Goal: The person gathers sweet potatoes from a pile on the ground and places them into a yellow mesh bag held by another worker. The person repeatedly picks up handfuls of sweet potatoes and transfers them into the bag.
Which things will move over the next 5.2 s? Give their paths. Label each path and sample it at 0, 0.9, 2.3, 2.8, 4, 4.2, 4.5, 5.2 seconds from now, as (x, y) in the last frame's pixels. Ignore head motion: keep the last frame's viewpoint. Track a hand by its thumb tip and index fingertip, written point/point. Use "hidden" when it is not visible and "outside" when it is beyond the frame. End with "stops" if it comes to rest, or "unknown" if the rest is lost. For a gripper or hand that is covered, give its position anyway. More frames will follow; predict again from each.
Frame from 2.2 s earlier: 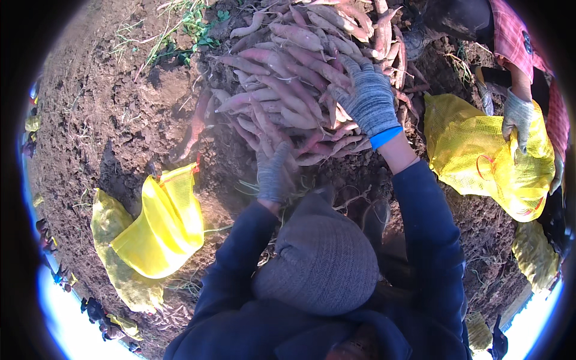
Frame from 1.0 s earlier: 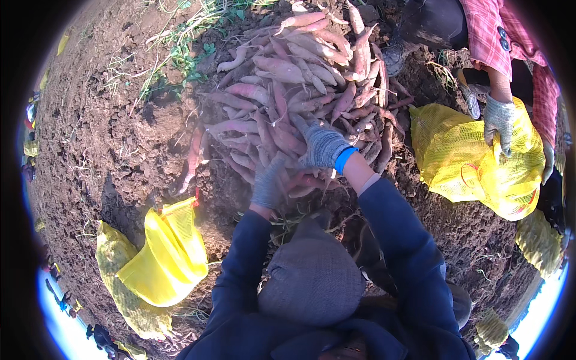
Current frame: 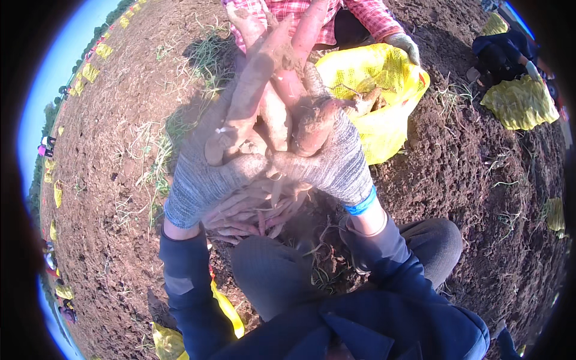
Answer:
bunch of sweet potatoes: (272, 99) (364, 85) hidden hidden hidden hidden hidden hidden
bunch of sweet potatoes: hidden hidden (286, 194) (278, 191) (285, 195) (282, 188) (296, 181) (296, 209)
left hand: (262, 161)/(237, 104) (342, 99)/(339, 89) (280, 223)/(276, 218) (270, 205)/(257, 198) (274, 209)/(267, 203) (287, 202)/(277, 199) (270, 224)/(267, 223) (270, 234)/(265, 235)
right hand: (275, 161)/(298, 86) (381, 79)/(370, 78) (292, 155)/(283, 139) (293, 192)/(283, 183) (291, 185)/(297, 183) (287, 196)/(293, 189) (288, 171)/(296, 166) (287, 197)/(298, 192)

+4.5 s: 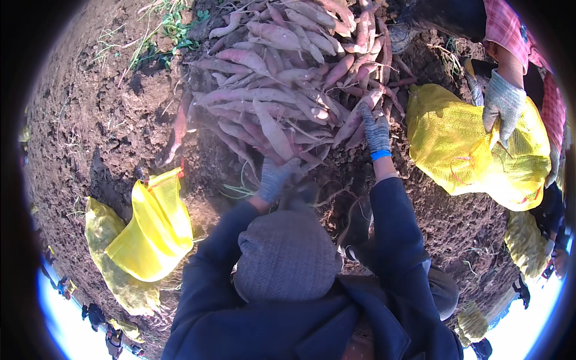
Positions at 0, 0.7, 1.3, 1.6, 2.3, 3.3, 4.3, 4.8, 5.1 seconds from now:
bunch of sweet potatoes: (353, 121) (328, 148) (308, 147) (309, 159) (478, 153) (509, 155) hidden hidden hidden
bunch of sweet potatoes: hidden (248, 108) (248, 108) (248, 108) (248, 108) (248, 108) (248, 108) (248, 108) (245, 120)
left hand: (299, 158)/(292, 150) (283, 159)/(272, 151) (299, 155)/(295, 146) (296, 172)/(292, 155) (436, 255)/(432, 171) (362, 106)/(368, 87) (251, 170)/(256, 163) (266, 155)/(271, 137) (238, 142)/(241, 139)
right hand: (356, 106)/(364, 105) (330, 129)/(338, 127) (317, 141)/(326, 127) (323, 156)/(324, 140) (434, 197)/(453, 153) (469, 158)/(477, 152) (318, 174)/(316, 163) (322, 152)/(334, 136) (289, 98)/(295, 62)

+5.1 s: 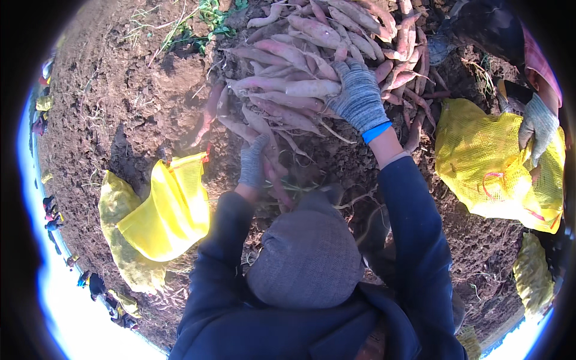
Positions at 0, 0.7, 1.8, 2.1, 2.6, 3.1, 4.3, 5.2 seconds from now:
bunch of sweet potatoes: (279, 112) (280, 99) (298, 129) (284, 137) hidden (544, 157) hidden hidden
left hand: (269, 134)/(271, 132) (270, 126)/(284, 118) (280, 135)/(290, 125) (264, 157)/(263, 116) unknown
right hand: (326, 96)/(335, 61) (296, 92)/(309, 49) (298, 158)/(319, 109) (293, 203)/(313, 109) unknown

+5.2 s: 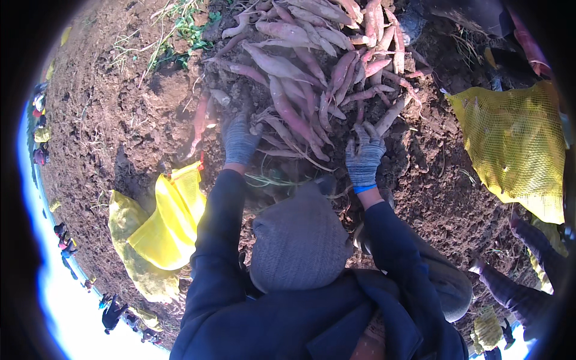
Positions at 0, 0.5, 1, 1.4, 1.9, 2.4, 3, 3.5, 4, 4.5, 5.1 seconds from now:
bunch of sweet potatoes: hidden (290, 163) (314, 167) (319, 165) (342, 153) (355, 137) (360, 144) (368, 145) (366, 142) (373, 139) (380, 136)
left hand: (260, 124)/(248, 112) (285, 181)/(285, 177) (296, 195)/(294, 189) (299, 195)/(300, 192) (235, 155)/(240, 150) (329, 173)/(313, 138) (326, 174)/(326, 156) (315, 154)/(324, 154) (321, 162)/(319, 149) (297, 121)/(282, 122) (303, 128)/(282, 124)
right hand: (351, 140)/(357, 126) (296, 147)/(281, 152) (327, 147)/(319, 146) (325, 149)/(311, 154) (354, 157)/(334, 168) (342, 144)/(328, 134) (359, 139)/(347, 128) (366, 141)/(361, 129) (358, 144)/(360, 131) (332, 121)/(352, 107) (365, 133)/(386, 126)

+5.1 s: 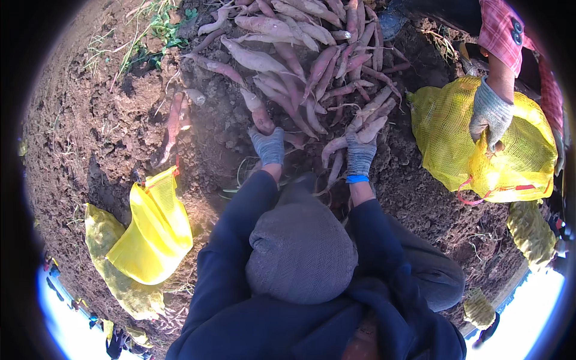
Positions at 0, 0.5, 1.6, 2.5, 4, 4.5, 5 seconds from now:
bunch of sweet potatoes: (360, 130) (367, 115) (344, 95) (406, 89) (540, 115) (534, 129) hidden
tapered pink sweet potato: (258, 112) (323, 41) (349, 33) (371, 51) hidden hidden hidden
left hand: (281, 126)/(258, 123) (323, 73)/(301, 54) (357, 78)/(338, 67) (369, 124)/(368, 100) (544, 133)/(538, 109) (527, 145)/(533, 126) unknown
right hand: (346, 128)/(365, 121) (367, 101)/(379, 111) (354, 85)/(364, 85) (372, 145)/(410, 99) (525, 110)/(533, 112) (519, 133)/(522, 134) (524, 145)/(525, 132)

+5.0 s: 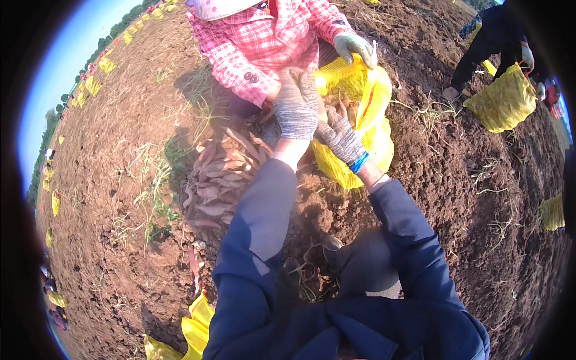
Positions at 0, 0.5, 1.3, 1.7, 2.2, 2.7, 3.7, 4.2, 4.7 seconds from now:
bunch of sweet potatoes: hidden hidden hidden hidden (195, 258) (193, 254) (222, 234) (223, 237) (197, 243)
left hand: (310, 73)/(299, 72) (275, 174)/(271, 161) (192, 325)/(196, 320) (174, 298)/(177, 291) (194, 271)/(187, 271) (203, 258)/(186, 257) (230, 242)/(213, 225) (228, 247)/(213, 234) (194, 246)/(202, 242)
right hand: (312, 123)/(317, 113) (338, 119)/(334, 123) (343, 107)/(338, 107) (358, 104)/(355, 107) (288, 123)/(282, 117) (211, 232)/(207, 227) (217, 225)/(220, 217) (228, 216)/(227, 209) (212, 233)/(210, 221)

